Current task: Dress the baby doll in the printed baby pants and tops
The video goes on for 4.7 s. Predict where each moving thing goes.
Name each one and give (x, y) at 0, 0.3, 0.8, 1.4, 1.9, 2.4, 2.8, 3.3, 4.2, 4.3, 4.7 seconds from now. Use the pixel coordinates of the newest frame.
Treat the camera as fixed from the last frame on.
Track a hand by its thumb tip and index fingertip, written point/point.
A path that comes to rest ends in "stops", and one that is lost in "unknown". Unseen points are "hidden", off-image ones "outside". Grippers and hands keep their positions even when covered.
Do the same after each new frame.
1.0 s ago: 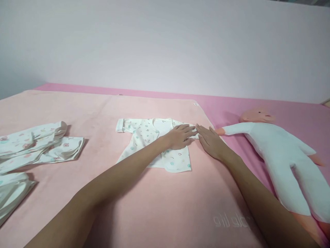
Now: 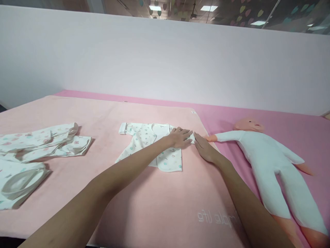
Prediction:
left hand: (193, 141)/(193, 132) (195, 146)/(194, 132) (127, 119)/(121, 122) (131, 121)/(127, 128) (130, 121)/(125, 120) (169, 133)/(162, 130) (164, 131)/(162, 132) (160, 128)/(154, 131) (171, 119)/(168, 125) (175, 119)/(173, 125) (169, 125)/(170, 123)
right hand: (194, 141)/(192, 132) (196, 137)/(197, 137) (192, 136)/(195, 143) (188, 130)/(192, 136) (186, 127)/(190, 123) (159, 158)/(163, 159) (157, 158)/(158, 157) (158, 155)/(157, 157) (191, 146)/(193, 148) (197, 149)/(200, 152) (188, 144)/(191, 146)

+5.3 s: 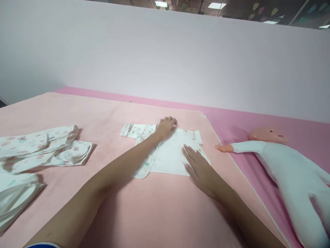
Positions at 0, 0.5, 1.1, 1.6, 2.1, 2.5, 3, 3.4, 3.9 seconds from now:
printed white baby top: (166, 151) (164, 152) (166, 148) (169, 145) (169, 145) (171, 147) (169, 147) (163, 147) (160, 149)
left hand: (175, 126)/(176, 125) (188, 140)/(188, 130) (155, 138)/(155, 134) (160, 126)/(159, 125) (164, 136)/(159, 134) (162, 130)/(155, 132) (157, 133)/(155, 130) (138, 122)/(139, 120) (142, 135)/(144, 125)
right hand: (186, 164)/(181, 148) (179, 170)/(172, 155) (147, 164)/(154, 169) (164, 154)/(170, 158) (161, 159)/(169, 165) (141, 150)/(148, 155) (138, 162)/(138, 162) (112, 158)/(110, 159) (122, 186)/(117, 164)

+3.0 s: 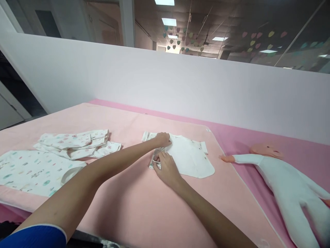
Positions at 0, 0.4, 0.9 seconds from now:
left hand: (169, 141)/(167, 139) (155, 131)/(155, 129) (157, 141)/(159, 134)
right hand: (156, 161)/(156, 162) (139, 156)/(137, 156) (147, 177)/(142, 160)

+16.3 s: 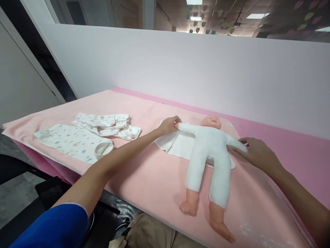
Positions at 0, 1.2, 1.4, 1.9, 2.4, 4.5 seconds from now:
printed white baby top: (185, 145) (186, 143) (184, 143) (183, 143) (179, 143) (203, 151)
left hand: (178, 129)/(180, 122) (177, 124)/(174, 126) (175, 121)/(174, 123) (171, 117)/(168, 119) (164, 124)/(162, 126) (163, 127)/(162, 122)
right hand: (232, 143)/(238, 141) (194, 128)/(196, 126) (191, 131)/(193, 129) (222, 133)/(218, 128) (221, 143)/(221, 137) unknown

